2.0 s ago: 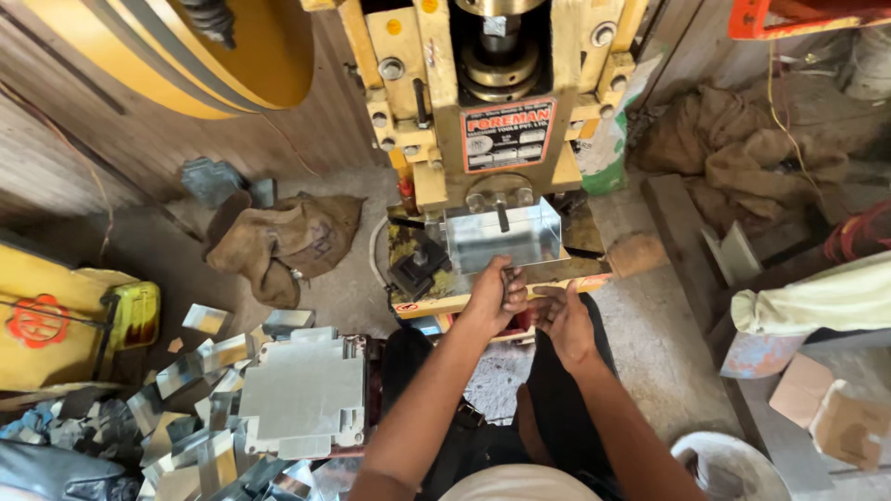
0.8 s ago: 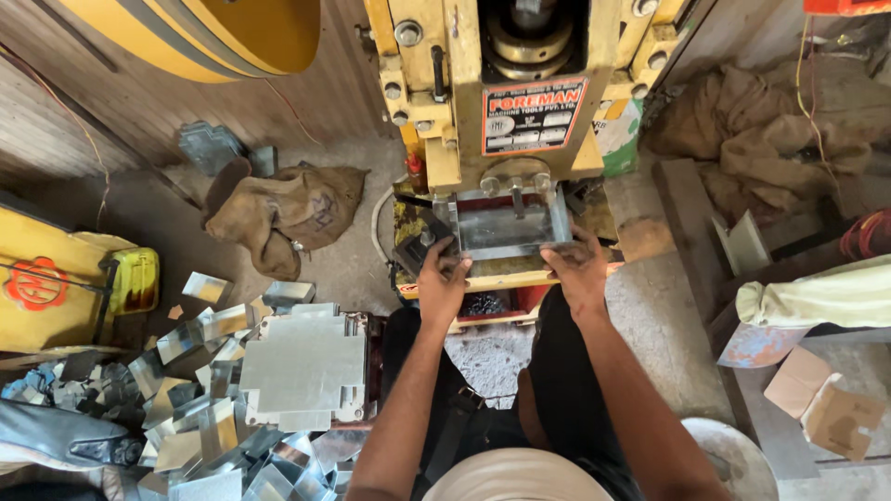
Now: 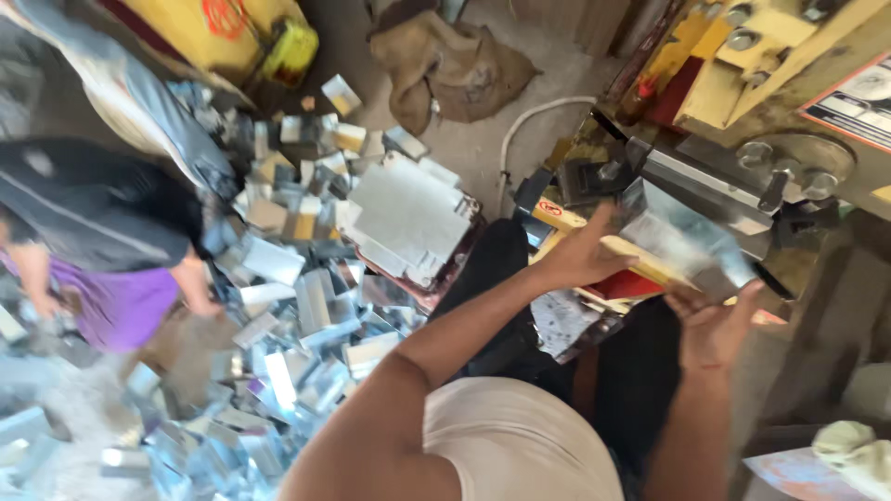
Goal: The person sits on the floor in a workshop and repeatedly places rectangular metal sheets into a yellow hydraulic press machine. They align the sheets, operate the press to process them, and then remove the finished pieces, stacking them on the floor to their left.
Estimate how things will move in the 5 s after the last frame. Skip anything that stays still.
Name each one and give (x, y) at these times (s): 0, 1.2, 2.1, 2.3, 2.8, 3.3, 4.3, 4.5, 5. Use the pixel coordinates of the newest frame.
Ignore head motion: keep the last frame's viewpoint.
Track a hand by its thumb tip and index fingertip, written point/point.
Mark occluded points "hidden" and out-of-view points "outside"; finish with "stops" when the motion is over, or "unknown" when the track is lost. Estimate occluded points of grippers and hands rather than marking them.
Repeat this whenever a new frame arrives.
notched shiny metal sheet: (682, 239) (282, 342) (274, 338) (274, 338) (274, 338) (274, 338) hidden hidden hidden
notched shiny metal sheet: (406, 217) (406, 217) (389, 241) (395, 244) (391, 248) (369, 264) (582, 250) (647, 260) (668, 239)
left hand: (628, 267)/(617, 225) (326, 307)/(307, 305) (367, 290)/(343, 289) (370, 287)/(363, 291) (383, 284)/(365, 294) (351, 291)/(321, 302) (499, 252)/(505, 251) (571, 244)/(577, 243) (568, 246)/(568, 240)
right hand: (756, 289)/(715, 266) (535, 297)/(528, 288) (574, 310)/(568, 300) (572, 311)/(566, 302) (575, 314)/(569, 304) (574, 315)/(567, 304) (627, 339)/(602, 312) (657, 327)/(652, 309) (678, 293)/(698, 270)

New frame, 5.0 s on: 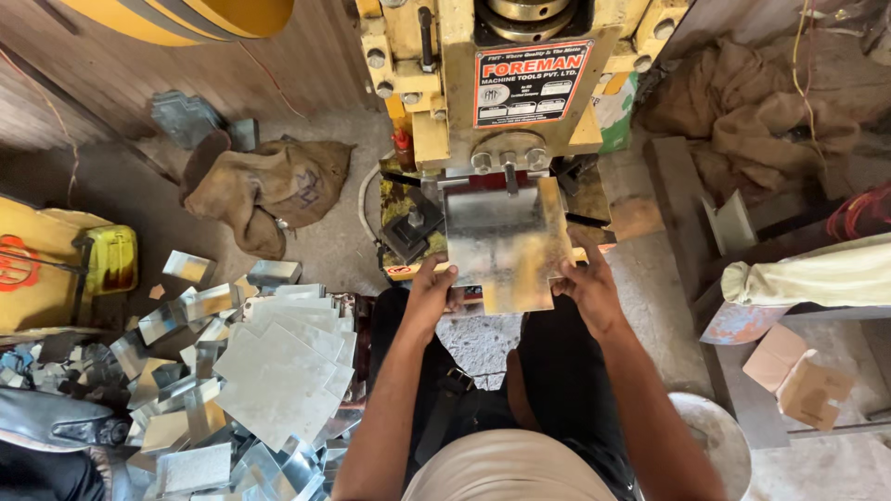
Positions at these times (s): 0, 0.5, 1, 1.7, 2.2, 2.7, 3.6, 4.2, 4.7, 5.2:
notched shiny metal sheet: (507, 244) (508, 235) (513, 222) (501, 233) (503, 226) (503, 220) (506, 218) (504, 204) (523, 257) (506, 202)
left hand: (455, 268)/(454, 261) (429, 249)/(455, 255) (435, 255)/(472, 250) (457, 257)/(464, 257) (456, 268)/(465, 260) (420, 247)/(461, 252) (472, 259)/(460, 243) (502, 216)/(515, 233) (445, 241)/(476, 253) (469, 237)/(449, 207)
right hand: (561, 263)/(568, 233) (608, 233)/(568, 223) (574, 221)/(567, 214) (559, 262)/(570, 238) (568, 248)/(561, 232) (588, 203)/(553, 207) (526, 256)/(518, 261) (562, 248)/(527, 261) (577, 233)/(576, 206) (536, 230)/(559, 192)

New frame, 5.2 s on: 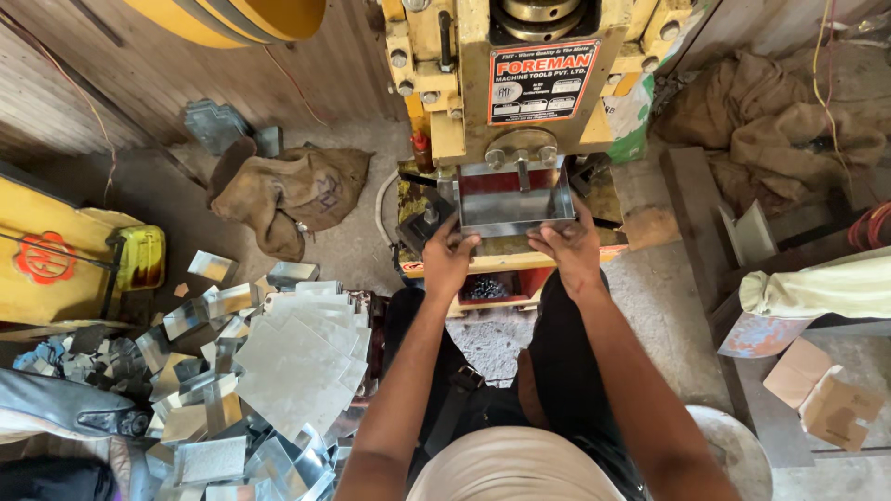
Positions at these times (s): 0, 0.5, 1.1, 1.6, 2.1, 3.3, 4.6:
notched shiny metal sheet: (515, 203) (516, 197) (507, 200) (505, 246) (406, 330) (179, 453) (179, 453)
notched shiny metal sheet: (298, 369) (298, 369) (298, 369) (298, 369) (298, 369) (289, 362) (513, 226)
left hand: (478, 237)/(459, 208) (477, 230)/(450, 217) (502, 253)/(469, 212) (490, 311)/(482, 280) (379, 341)/(379, 330) (270, 393)/(272, 391) (464, 259)/(467, 247)
right hand: (544, 231)/(568, 195) (550, 224)/(575, 199) (593, 207)/(592, 195) (599, 229)/(601, 224) (452, 322)/(451, 293) (479, 315)/(469, 307) (568, 242)/(569, 220)

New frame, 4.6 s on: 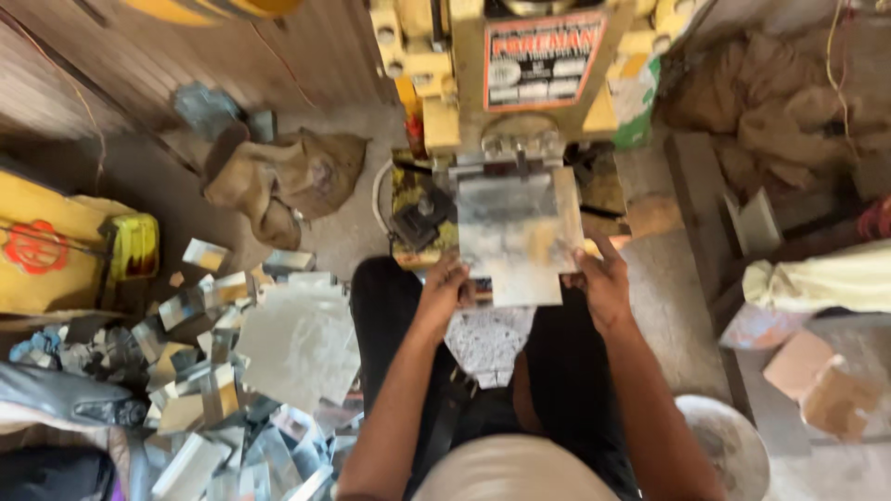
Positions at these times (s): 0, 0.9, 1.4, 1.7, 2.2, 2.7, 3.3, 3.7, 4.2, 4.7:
notched shiny metal sheet: (518, 237) (516, 225) (539, 233) (565, 292) (500, 248) (509, 229) (520, 200) (521, 215) (506, 219) (502, 199)
left hand: (467, 269)/(469, 255) (440, 260)/(465, 264) (491, 270)/(487, 238) (524, 297)/(523, 284) (465, 293)/(459, 275) (457, 269)/(464, 261) (419, 258)/(456, 257) (452, 259)/(486, 252) (467, 257)/(466, 237) (493, 285)/(490, 294)
right hand: (576, 253)/(576, 229) (597, 211)/(564, 209) (533, 360)/(513, 348) (632, 297)/(629, 282) (565, 289)/(564, 270) (589, 265)/(570, 248) (610, 243)/(575, 241) (580, 227)/(569, 221) (521, 263)/(510, 270) (529, 257)/(514, 260)

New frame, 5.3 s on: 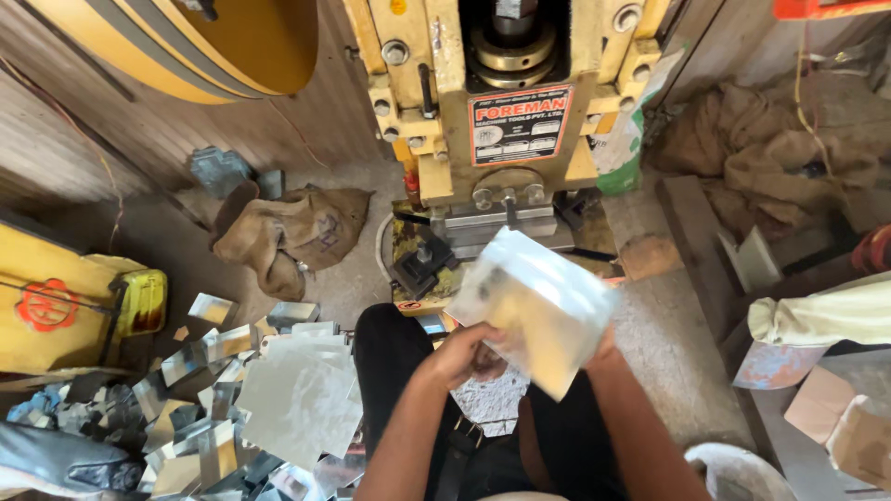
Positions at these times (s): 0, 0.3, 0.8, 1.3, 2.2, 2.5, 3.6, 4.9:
notched shiny metal sheet: (536, 309) (524, 279) (512, 235) (515, 231) (407, 347) outside hidden hidden
notched shiny metal sheet: (301, 395) (301, 395) (301, 395) (301, 395) (301, 395) (301, 395) (388, 309) (518, 239)
left hand: (494, 311)/(509, 332) (428, 292)/(484, 287) (474, 273)/(457, 246) (476, 266)/(447, 262) (368, 377)/(364, 377) outside (358, 365)/(347, 355) (431, 287)/(467, 287)
right hand: (586, 283)/(550, 283) (582, 271)/(572, 250) (547, 264)/(569, 235) (546, 260)/(582, 228) (458, 357)/(448, 323) (424, 374)/(412, 364) (530, 350)/(511, 322) (619, 256)/(580, 256)

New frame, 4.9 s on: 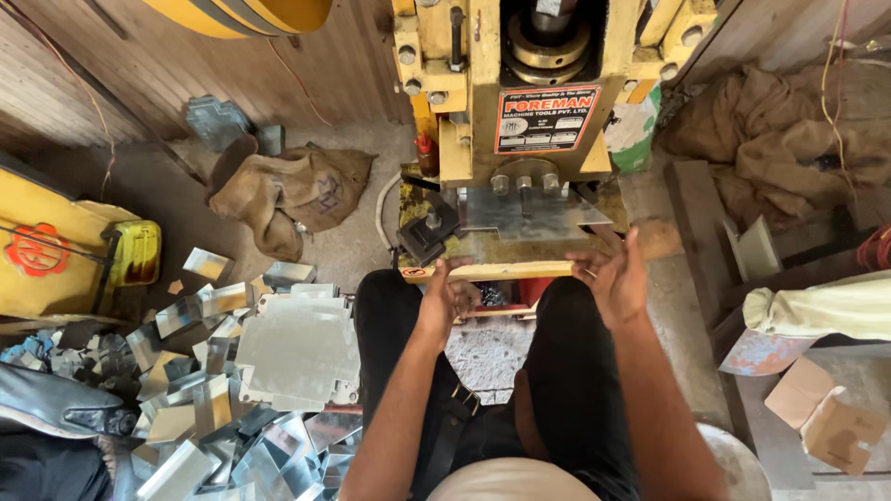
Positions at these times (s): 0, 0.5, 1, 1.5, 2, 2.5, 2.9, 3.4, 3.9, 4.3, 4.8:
notched shiny metal sheet: (529, 213) (536, 246) (514, 239) (522, 238) (525, 227) (533, 230) (523, 231) (524, 223) (522, 217) (518, 272) (522, 209)
left hand: (438, 256)/(474, 259) (507, 288)/(510, 260) (465, 279)/(473, 272) (455, 267)/(473, 265) (442, 257)/(487, 278) (495, 271)/(490, 260) (483, 273)/(476, 253) (518, 287)/(519, 285) (519, 246)/(525, 261) (440, 254)/(481, 261) (483, 245)/(463, 216)
right hand: (632, 237)/(590, 234) (537, 372)/(514, 348) (571, 280)/(578, 251) (602, 256)/(582, 245) (603, 224)/(570, 234) (543, 276)/(531, 269) (537, 269)/(529, 272) (543, 271)/(535, 267) (604, 258)/(562, 260) (580, 246)/(568, 226) (555, 239)/(580, 204)

